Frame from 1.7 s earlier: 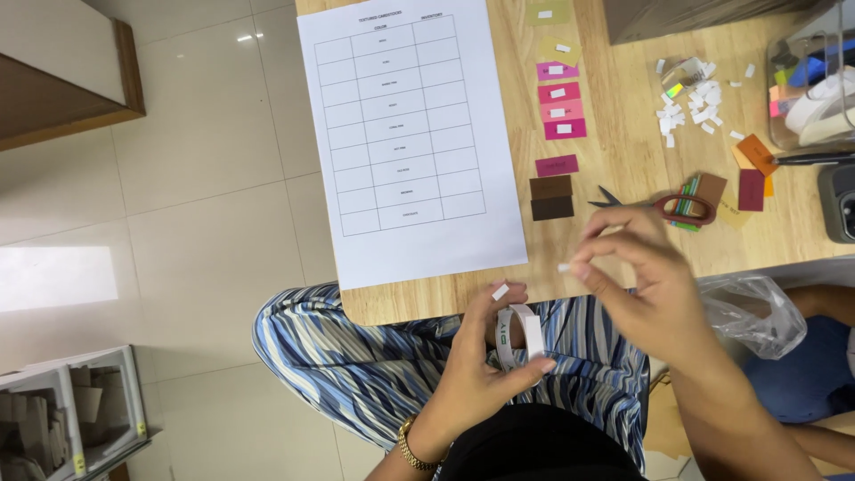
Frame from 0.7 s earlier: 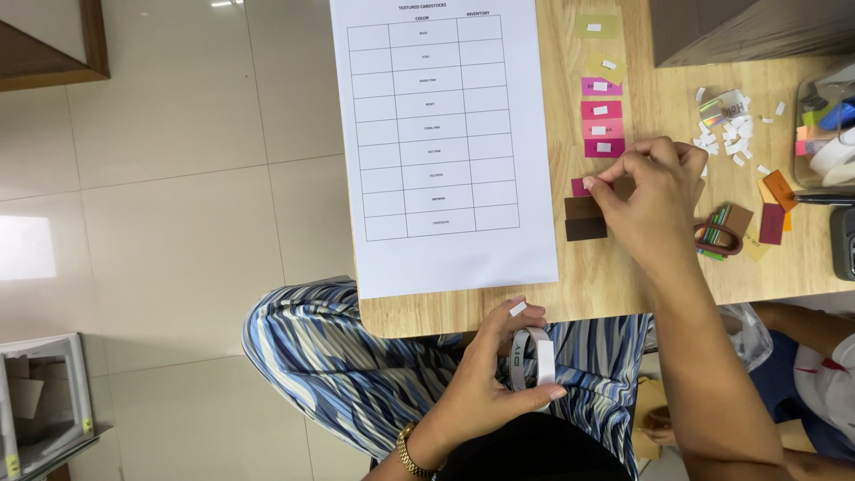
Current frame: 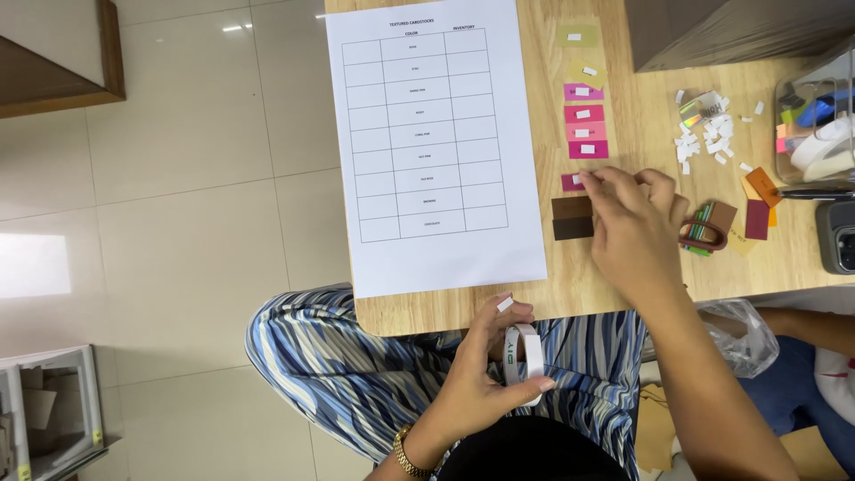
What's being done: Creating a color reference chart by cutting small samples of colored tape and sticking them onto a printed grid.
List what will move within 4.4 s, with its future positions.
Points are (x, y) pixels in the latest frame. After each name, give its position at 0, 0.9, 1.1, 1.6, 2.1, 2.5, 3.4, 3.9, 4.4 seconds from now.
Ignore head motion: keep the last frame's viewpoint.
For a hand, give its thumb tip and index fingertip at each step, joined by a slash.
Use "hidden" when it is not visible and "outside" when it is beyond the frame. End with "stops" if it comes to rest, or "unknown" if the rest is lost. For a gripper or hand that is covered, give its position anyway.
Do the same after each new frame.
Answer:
white double-sided tape roll: (524, 359) (543, 363) (544, 362) (522, 362) (519, 403) (532, 416) (571, 404) (567, 391) (552, 400)
red-handled scissors: (683, 237) (683, 237) (683, 237) (683, 237) (683, 237) (683, 237) (662, 242) (663, 348) (623, 380)
small white tape piece: (505, 303) (533, 312) (543, 315) (569, 317) (567, 205) stops
left hand: (548, 383)/(512, 295) (576, 390)/(545, 305) (572, 382)/(556, 311) (558, 386)/(525, 297) (542, 405)/(526, 330) (549, 410)/(540, 349) (598, 443)/(592, 377) (594, 429)/(574, 349) (581, 441)/(570, 356)
right hand: (609, 212)/(583, 173) (541, 323)/(543, 321) (549, 327)/(550, 322) (574, 309)/(576, 313) (573, 200)/(580, 211) (569, 195)/(592, 208) (662, 261)/(682, 239) (665, 352)/(644, 327) (621, 399)/(618, 386)

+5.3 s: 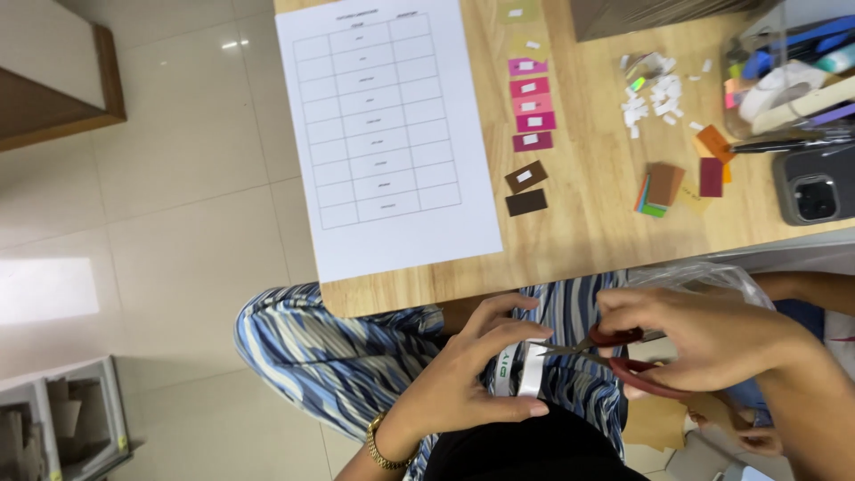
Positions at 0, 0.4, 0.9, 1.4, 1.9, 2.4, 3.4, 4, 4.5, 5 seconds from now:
white double-sided tape roll: (518, 374) (534, 360) (552, 350) (558, 349) (509, 324) (484, 337) (714, 124) (675, 125) stops
red-handled scissors: (605, 354) (707, 282) (747, 210) (730, 201) stops
brown cardstock swatch: (526, 176) (526, 176) (526, 176) (526, 176) (526, 176) (526, 176) (526, 176) (527, 175) (528, 174) (541, 190)
dark chocolate cardstock swatch: (526, 202) (526, 202) (526, 202) (526, 202) (526, 202) (526, 202) hidden (525, 211) (531, 210) (539, 215)
small white tape piece: (524, 176) (524, 176) (524, 176) (524, 176) (524, 176) (524, 176) (524, 176) (524, 175) (525, 174) (541, 188)
small white tape piece: hidden hidden (543, 297) (555, 287) (542, 227) (528, 208) hidden (524, 210) (532, 211) (541, 216)
left hand: (545, 412)/(553, 338) (562, 390)/(562, 317) (587, 385)/(567, 292) (600, 391)/(578, 280) (543, 342)/(525, 270) (503, 346)/(505, 287) (748, 143)/(741, 82) (527, 184)/(523, 174) (523, 201)/(515, 186) (530, 176)/(533, 163)
right hand: (608, 376)/(612, 368) (702, 312)/(696, 283) (750, 228)/(784, 200) (577, 298)/(575, 282) (545, 225)/(551, 223) (522, 200)/(547, 205) (549, 243)/(543, 233) (543, 190)/(540, 159) (545, 221)/(543, 197) (551, 212)/(559, 174)

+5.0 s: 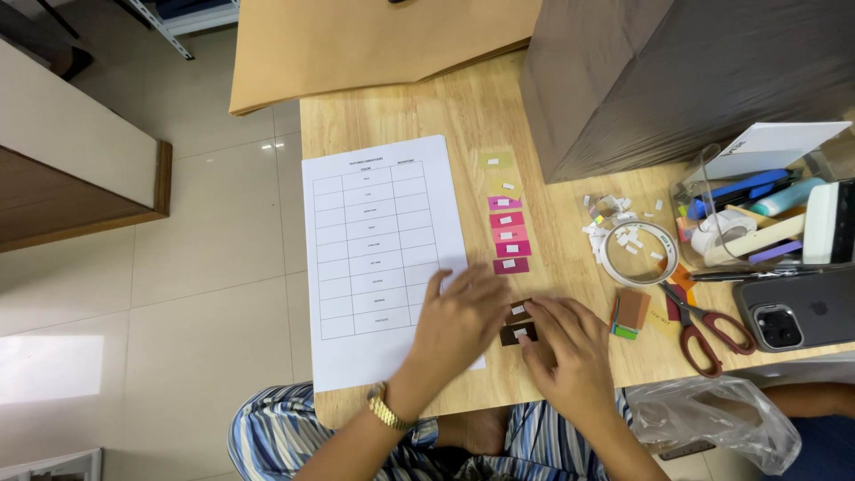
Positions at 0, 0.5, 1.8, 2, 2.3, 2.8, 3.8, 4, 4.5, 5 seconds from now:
left hand: (503, 303)/(505, 291) (483, 202)/(505, 184) (321, 381)/(282, 352) (318, 391)/(292, 359) (287, 370)/(247, 346) (395, 416)/(326, 353) (356, 397)/(336, 362) (328, 430)/(305, 393) (199, 369)/(201, 335) (292, 270)/(273, 238)
right hand: (522, 337)/(527, 302) (488, 262)/(506, 217) outside (471, 462)/(463, 462) (511, 384)/(507, 385) (511, 369)/(515, 347) (502, 431)/(507, 414) (487, 434)/(493, 418) (448, 395)/(458, 388) unknown

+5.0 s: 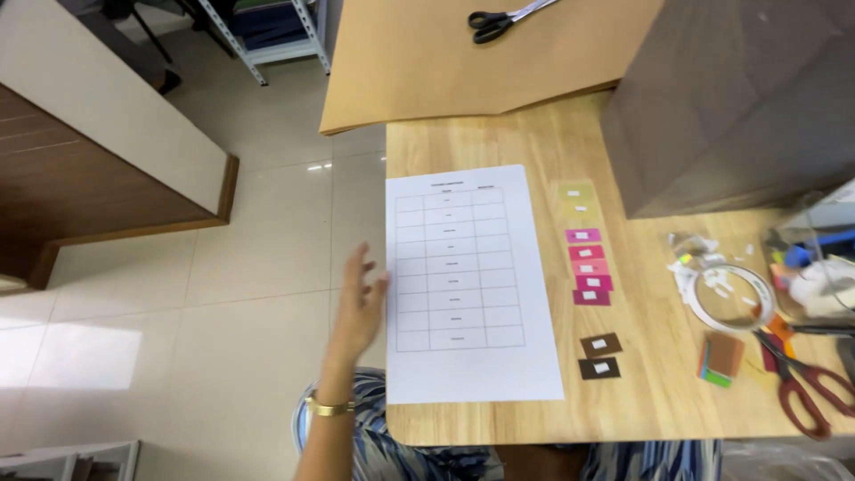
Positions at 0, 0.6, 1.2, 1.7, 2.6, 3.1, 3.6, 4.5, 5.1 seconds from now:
olive cardstock swatch: (576, 192) (576, 192) (576, 192) (571, 183) (526, 165) (513, 181) (494, 205) (551, 256) (543, 258)
left hand: (382, 278)/(365, 246) (425, 339)/(385, 303) (435, 336)/(400, 297) (432, 334)/(400, 295) (452, 343)/(416, 300) (447, 339)/(418, 300) (461, 307)/(436, 268) (550, 272)/(529, 217) (544, 276)/(526, 223)

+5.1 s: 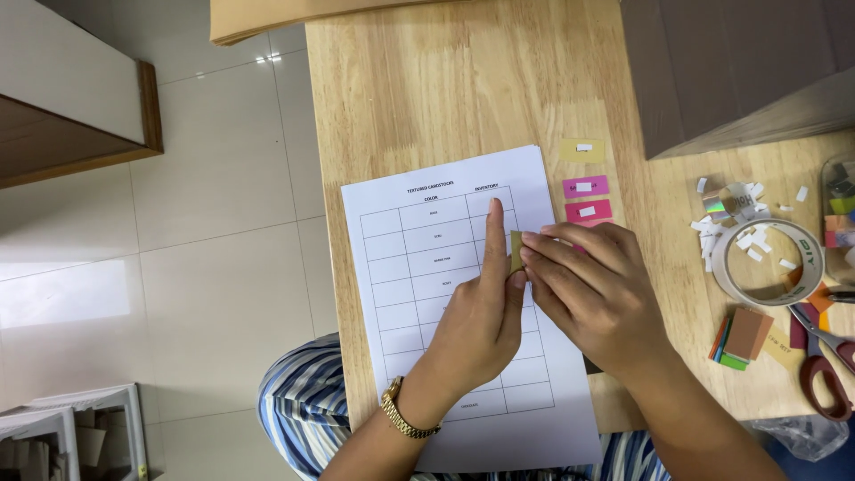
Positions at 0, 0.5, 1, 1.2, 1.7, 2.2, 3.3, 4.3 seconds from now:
olive cardstock swatch: (518, 251) (520, 250) (524, 251) (521, 246) (527, 245) (536, 262) (586, 326) (349, 216)
left hand: (519, 283)/(493, 207) (520, 283)/(494, 209) (522, 283)/(494, 209) (519, 277)/(486, 204) (517, 279)/(492, 202) (520, 281)/(494, 204) (555, 336)/(565, 237) (340, 246)/(330, 221)
right hand: (531, 258)/(526, 255) (532, 263)/(529, 256) (532, 256)/(534, 260) (528, 259)/(527, 256) (531, 249)/(542, 266) (695, 225)/(697, 223) (617, 352)/(599, 314) (354, 229)/(346, 219)

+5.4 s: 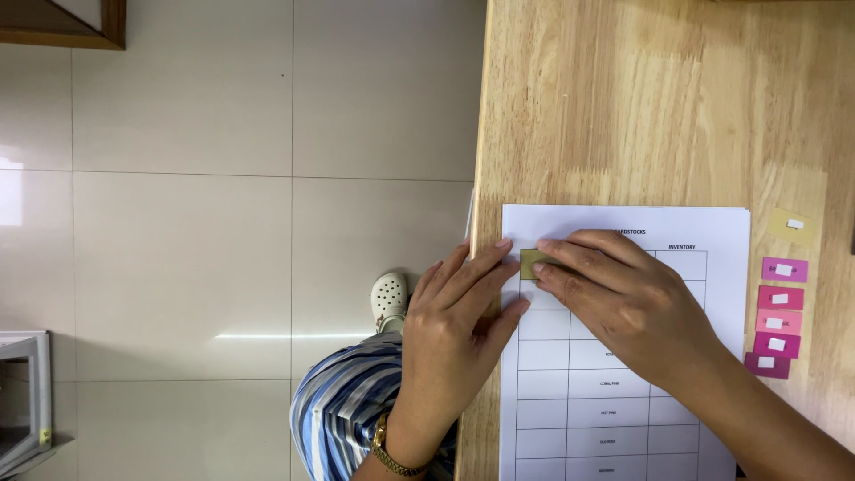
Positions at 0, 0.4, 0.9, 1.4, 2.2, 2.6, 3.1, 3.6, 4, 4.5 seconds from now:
yellow cardstock swatch: (792, 226) (792, 226) (792, 226) (792, 226) (797, 231) (800, 234) outside outside outside outside
left hand: (521, 300)/(515, 264) (524, 298)/(526, 268) (525, 297)/(525, 269) (529, 332)/(568, 288) (633, 277)/(673, 222) (618, 267)/(666, 207) (757, 322)/(820, 272) outside outside outside
right hand: (547, 279)/(538, 270) (548, 277)/(537, 265) (575, 281)/(561, 268) (848, 326)/(833, 297) (787, 225)/(782, 201) (805, 241)/(799, 226) outside outside outside outside

